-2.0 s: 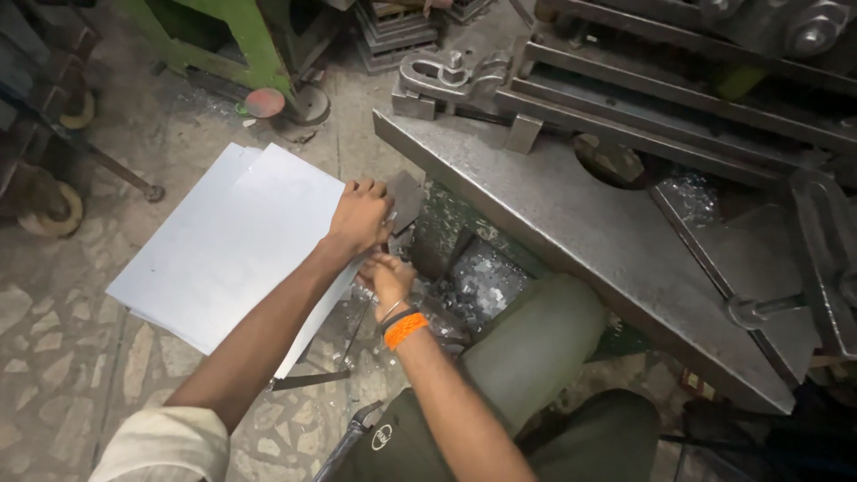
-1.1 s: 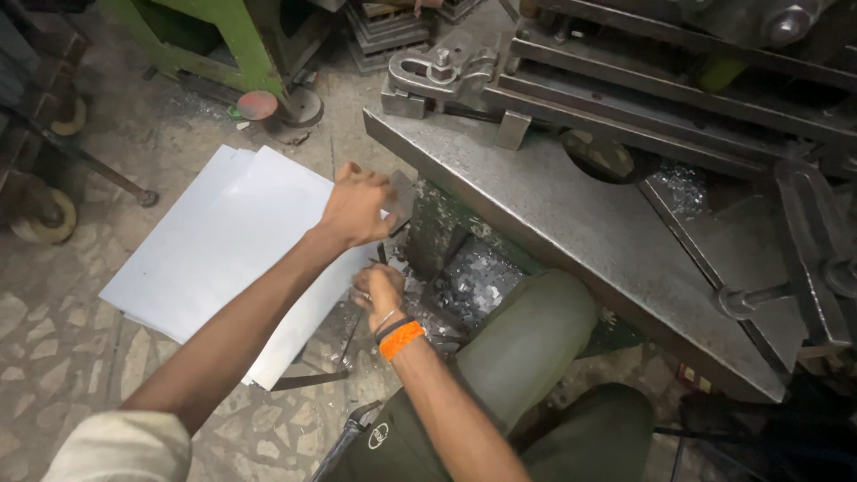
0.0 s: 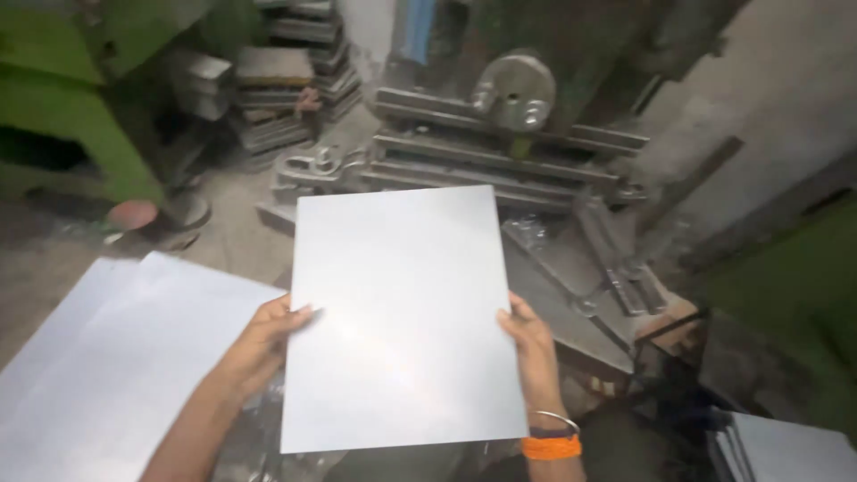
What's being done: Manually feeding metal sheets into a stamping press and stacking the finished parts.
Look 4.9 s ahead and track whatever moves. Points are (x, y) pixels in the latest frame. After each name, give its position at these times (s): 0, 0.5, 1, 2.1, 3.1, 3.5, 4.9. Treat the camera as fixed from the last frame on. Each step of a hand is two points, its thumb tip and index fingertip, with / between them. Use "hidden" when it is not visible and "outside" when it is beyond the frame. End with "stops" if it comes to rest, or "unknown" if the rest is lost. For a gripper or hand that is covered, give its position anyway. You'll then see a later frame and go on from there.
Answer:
grey metal sheet: (399, 319) (506, 246) (503, 237) (500, 249) (467, 341) (500, 335) (496, 257)
left hand: (310, 317)/(323, 306) (422, 234)/(419, 223) (436, 226)/(427, 215) (429, 231)/(421, 218) (349, 340)/(374, 327) (404, 296)/(400, 292) (428, 239)/(420, 226)
right hand: (501, 321)/(499, 293) (573, 266)/(570, 247) (568, 280)/(567, 260) (572, 274)/(569, 264) (546, 353)/(570, 318) (573, 341)/(572, 350) (577, 266)/(564, 269)

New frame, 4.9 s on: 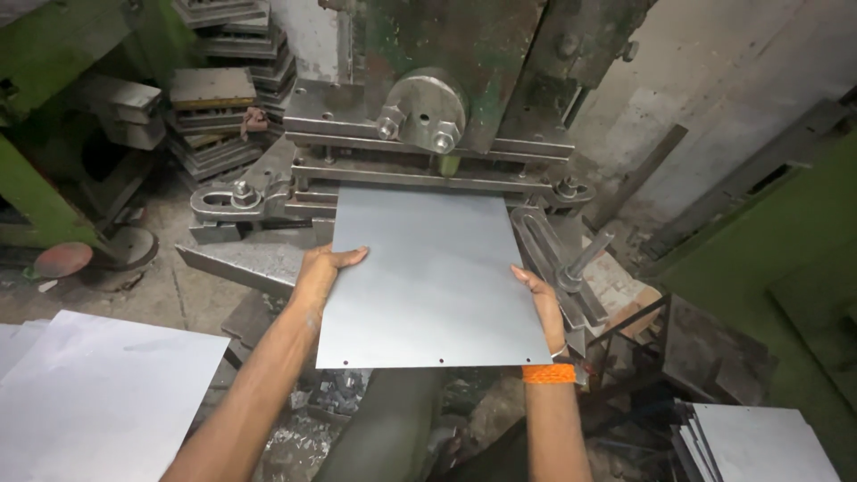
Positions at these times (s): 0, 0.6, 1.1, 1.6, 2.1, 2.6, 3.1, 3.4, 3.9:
grey metal sheet: (428, 270) (429, 273) (397, 342) (382, 369) (358, 382) stops
grey metal sheet: (100, 408) (100, 408) (100, 408) (100, 408) (100, 408) (74, 451) (159, 439) (375, 350) (432, 273)
left hand: (362, 260)/(357, 246) (367, 258)/(360, 246) (335, 334)/(337, 326) (323, 353)/(306, 344) (296, 333)/(301, 338) (88, 413)/(26, 406) (72, 440)/(30, 434) (290, 368)/(282, 317) (366, 264)/(355, 247)
right hand: (526, 265)/(515, 269) (523, 272)/(517, 265) (483, 326)/(490, 321) (508, 335)/(512, 346) (377, 321)/(376, 320) (199, 474)/(188, 480) (224, 425)/(218, 409) (467, 354)/(478, 327) (515, 273)/(509, 259)

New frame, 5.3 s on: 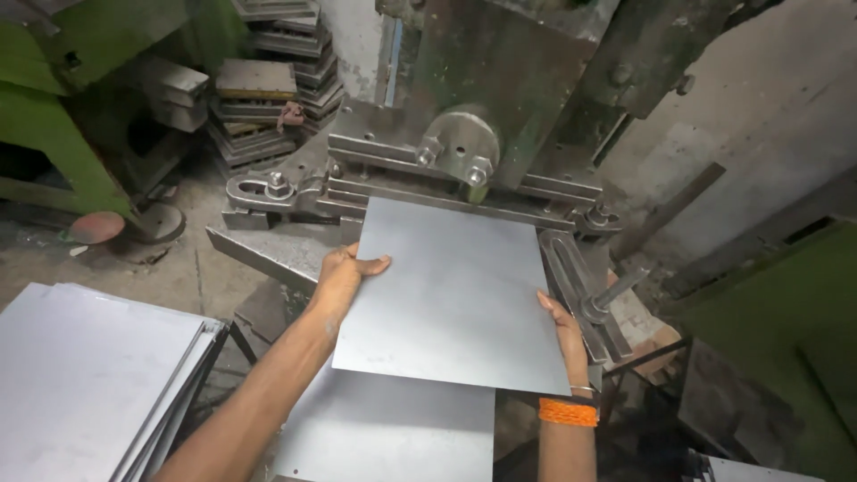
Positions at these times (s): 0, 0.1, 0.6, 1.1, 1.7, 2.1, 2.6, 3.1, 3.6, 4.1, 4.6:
grey metal sheet: (451, 289) (452, 291) (435, 334) (431, 381) (450, 284) (456, 285) (456, 288) (457, 290) (429, 344) stops
stack of metal sheets: (94, 382) (94, 382) (94, 382) (94, 382) (94, 382) (94, 382) (94, 382) (94, 382) (94, 382) (13, 416) (24, 413)
left hand: (388, 268)/(382, 249) (389, 270)/(383, 251) (299, 289)/(378, 305) (355, 374)/(379, 373) (386, 258)/(380, 245) (397, 256)/(390, 247) (395, 256)/(389, 249) (391, 253)/(389, 245) (318, 296)/(302, 265) (176, 318)/(167, 300) (238, 322)/(230, 301)
right hand: (544, 310)/(536, 294) (542, 308)/(535, 293) (519, 334)/(526, 311) (433, 346)/(454, 279) (550, 288)/(541, 288) (549, 296)/(546, 282) (541, 303)/(536, 285) (543, 298)/(538, 288) (516, 349)/(536, 321) (202, 395)/(213, 379) (245, 362)/(249, 350)

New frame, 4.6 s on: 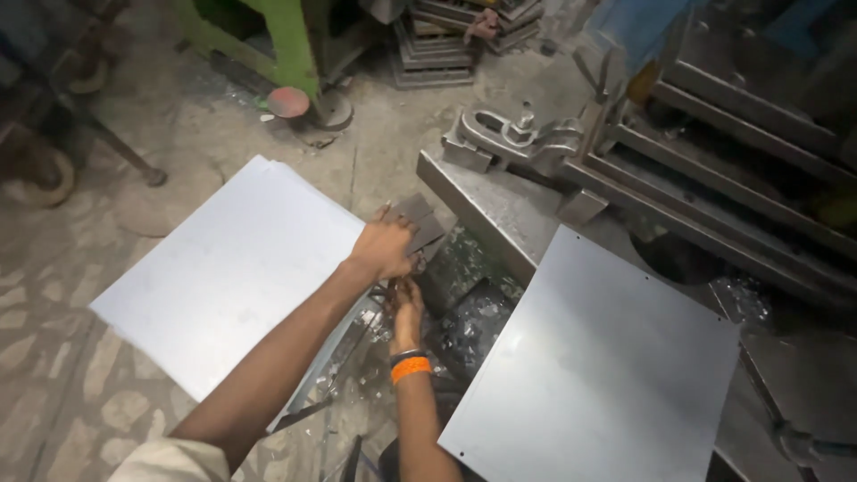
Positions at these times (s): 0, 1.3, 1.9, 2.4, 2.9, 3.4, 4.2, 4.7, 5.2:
stack of metal sheets: (241, 284) (249, 270) (271, 259) (249, 276) (267, 281) (277, 279) (296, 288) (284, 285) (295, 281)
grey metal sheet: (238, 278) (241, 269) (268, 257) (248, 274) (264, 279) (274, 277) (290, 286) (280, 282) (294, 283)
black metal stand: (321, 382) (314, 391) (331, 379) (318, 379) hidden hidden hidden (315, 407) (326, 414)
left hand: (416, 257)/(412, 229) (422, 249)/(404, 253) (392, 229)/(391, 217) (210, 404)/(214, 379) (215, 401)/(213, 381) (215, 406)/(210, 392) (216, 412)/(212, 400) (207, 401)/(206, 389) (275, 285)/(268, 274)
right hand: (399, 289)/(402, 276) (420, 261)/(406, 247) (420, 238)/(416, 238) (404, 233)/(392, 245) (418, 238)/(412, 243) (422, 240)/(412, 242) (443, 262)/(432, 265) (428, 304)/(423, 306) (409, 311)/(395, 313)

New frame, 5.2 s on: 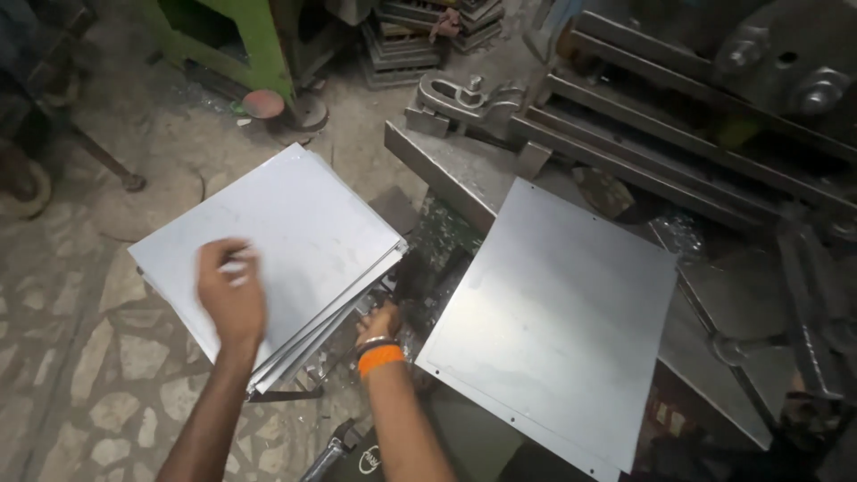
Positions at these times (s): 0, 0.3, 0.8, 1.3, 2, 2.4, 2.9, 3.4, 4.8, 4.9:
left hand: (248, 257)/(241, 245) (331, 154)/(318, 110) (385, 267)/(366, 227) (396, 250)/(391, 237) (396, 248)/(388, 237) (397, 246)/(393, 233) (398, 244)/(395, 233) (395, 243)/(391, 232) (296, 146)/(281, 147) (295, 144)/(283, 145)
right hand: (393, 299)/(380, 302) (380, 303)/(380, 303) (375, 298)/(382, 294) (365, 293)/(386, 276) (339, 297)/(367, 266) (343, 302)/(373, 267) (352, 301)/(383, 272) (334, 295)/(357, 265) (277, 245)/(300, 212) (276, 244)/(299, 210)

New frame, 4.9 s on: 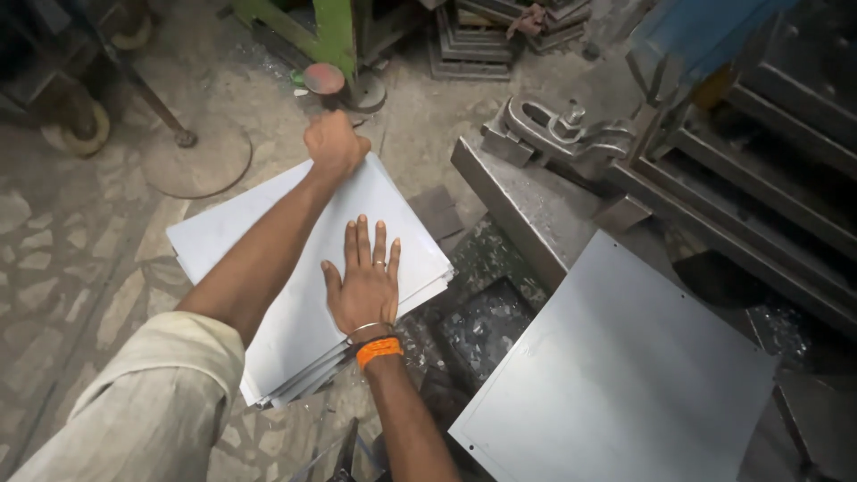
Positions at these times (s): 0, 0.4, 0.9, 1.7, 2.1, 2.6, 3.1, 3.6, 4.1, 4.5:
grey metal sheet: (305, 262) (306, 259) (310, 259) (311, 258) (309, 247) (311, 248) (308, 248) (305, 251) (288, 238) (290, 237)
left hand: (355, 138)/(342, 136) (367, 133)/(344, 128) (367, 127)/(346, 124) (396, 126)/(359, 97) (369, 138)/(331, 122) (357, 122)/(333, 109) (364, 117)/(350, 105) (429, 161)/(394, 107) (359, 141)/(311, 116) (334, 113)/(309, 105)
right hand: (321, 262)/(351, 224) (326, 256)/(353, 220) (328, 258)/(354, 221) (330, 263)/(356, 223) (333, 261)/(358, 224) (342, 256)/(364, 220) (341, 257)/(363, 219) (350, 263)/(389, 229) (337, 260)/(368, 224) (342, 255)/(372, 219)

